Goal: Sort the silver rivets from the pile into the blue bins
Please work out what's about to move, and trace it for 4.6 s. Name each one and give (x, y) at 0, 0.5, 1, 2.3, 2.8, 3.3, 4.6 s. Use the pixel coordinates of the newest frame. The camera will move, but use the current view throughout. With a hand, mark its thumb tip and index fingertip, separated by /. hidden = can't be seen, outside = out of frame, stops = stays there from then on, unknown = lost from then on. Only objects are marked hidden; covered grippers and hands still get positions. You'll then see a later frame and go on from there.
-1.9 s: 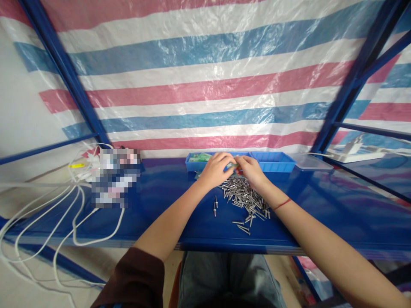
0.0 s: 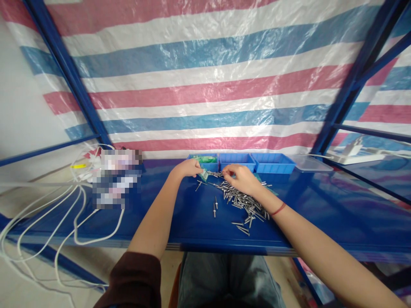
small green plastic bag: (203, 175) (225, 161) (225, 159) (196, 149) (190, 150) hidden hidden
left hand: (203, 172)/(198, 175) (221, 161)/(218, 161) (228, 159)/(227, 163) (197, 148)/(198, 145) (190, 152)/(190, 149) (213, 164)/(213, 158) (240, 188)/(239, 183)
right hand: (226, 174)/(224, 177) (224, 165)/(227, 172) (235, 162)/(227, 155) (229, 168)/(225, 166) (228, 168)/(224, 167) (233, 168)/(231, 171) (256, 179)/(248, 176)

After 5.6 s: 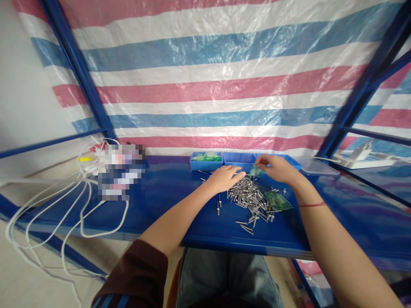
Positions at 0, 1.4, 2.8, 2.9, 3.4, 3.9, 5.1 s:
small green plastic bag: (256, 171) (242, 161) (201, 156) hidden hidden hidden hidden
left hand: (245, 174)/(244, 171) (239, 161)/(238, 158) (208, 157)/(205, 152) (208, 158)/(204, 153) (219, 163)/(217, 157) (244, 178)/(248, 175) (239, 179)/(239, 178)
right hand: (260, 166)/(256, 167) (243, 164)/(249, 168) (243, 167)/(240, 169) (244, 167)/(241, 169) (264, 171)/(263, 174) (262, 181)/(259, 181) (246, 178)/(237, 176)

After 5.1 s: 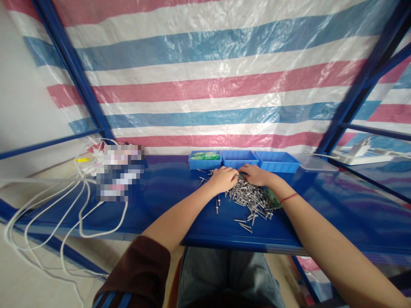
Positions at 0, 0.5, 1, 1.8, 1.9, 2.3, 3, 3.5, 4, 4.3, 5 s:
small green plastic bag: hidden (238, 174) (235, 168) (235, 162) (237, 161) (240, 160) (234, 156) (200, 147) hidden hidden hidden
small green plastic bag: (273, 199) (273, 199) (273, 199) (273, 199) (273, 199) (273, 199) (273, 199) (273, 199) (273, 199) (274, 196) (268, 176)
left hand: (237, 178)/(238, 176) (239, 176)/(238, 172) (236, 170)/(236, 169) (237, 165)/(236, 166) (238, 164)/(238, 161) (236, 156)/(238, 159) (241, 158)/(243, 156) (204, 146)/(207, 141) (209, 158)/(212, 154) (217, 157)/(220, 150) (260, 194)/(259, 185)
right hand: (245, 176)/(236, 175) (245, 173)/(241, 174) (240, 169)/(238, 164) (240, 165)/(241, 165) (242, 163)/(241, 164) (245, 159)/(239, 156) (237, 163)/(238, 163) (242, 158)/(240, 158) (245, 163)/(244, 166) (269, 200)/(261, 191) (266, 180)/(255, 171)

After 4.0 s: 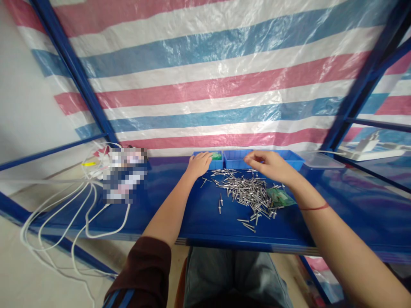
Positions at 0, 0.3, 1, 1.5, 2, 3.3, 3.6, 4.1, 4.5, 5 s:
small green plastic bag: (280, 198) (276, 195) (270, 175) (244, 165) (240, 161) (239, 163) (212, 145) (210, 156) stops
pile of silver rivets: (249, 192) (249, 192) (249, 192) (249, 192) (249, 192) (249, 192) (249, 192) (249, 192) (246, 193) (236, 191)
left hand: (210, 158)/(213, 154) (218, 157)/(221, 150) (262, 194)/(261, 184) (243, 164)/(242, 166) (241, 163)/(239, 164) (237, 153)/(243, 157) (212, 143)/(214, 142) (213, 158)/(211, 153) (228, 203)/(227, 180) (240, 210)/(237, 178)
right hand: (246, 162)/(245, 166) (271, 199)/(264, 190) (268, 178)/(257, 170) (239, 175)/(237, 160) (239, 168)/(242, 165) (240, 166)/(235, 161) (242, 162)/(239, 153) (243, 160)/(241, 155) (279, 213)/(269, 181) (245, 208)/(238, 179)

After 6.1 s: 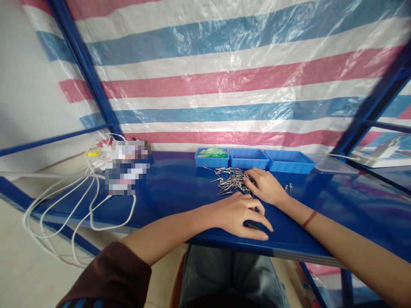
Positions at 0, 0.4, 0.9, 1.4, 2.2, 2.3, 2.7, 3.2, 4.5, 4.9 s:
pile of silver rivets: (235, 181) (233, 180) (250, 187) (247, 186) (240, 183) (241, 185) (245, 185) stops
silver rivet: hidden hidden hidden hidden hidden hidden hidden (241, 170) (238, 169) (247, 157)
left hand: (267, 241)/(271, 232) (260, 213)/(260, 215) (247, 203)/(241, 175) (245, 197)/(246, 178) (239, 178)/(236, 177) (239, 177)/(237, 177) (237, 174)/(240, 175) (232, 171)/(238, 171) (243, 171)/(242, 174) (235, 166)/(236, 157)
right hand: (245, 178)/(244, 178) (242, 173)/(245, 179) (261, 177)/(261, 173) (246, 198)/(249, 171) (238, 170)/(244, 176) (239, 169)/(243, 174) (243, 170)/(243, 175) (249, 171)/(243, 172) (242, 169)/(240, 170) (250, 158)/(247, 159)

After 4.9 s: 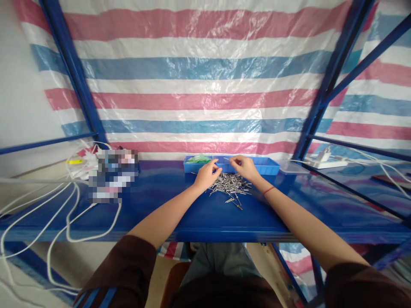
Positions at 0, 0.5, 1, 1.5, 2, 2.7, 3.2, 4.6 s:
silver rivet: hidden hidden (224, 172) (223, 169) (222, 169) (223, 161) (233, 161) hidden
left hand: (220, 168)/(220, 161) (218, 173)/(221, 173) (221, 177)/(223, 172) (225, 172)/(225, 171) (224, 172)/(222, 174) (220, 167)/(218, 164) (223, 175)/(224, 177) (220, 176)/(222, 177)
right hand: (231, 160)/(229, 162) (224, 177)/(226, 177) (229, 171)/(226, 172) (225, 166)/(224, 166) (223, 169)/(224, 170) (227, 162)/(223, 162) (234, 163)/(233, 165) unknown

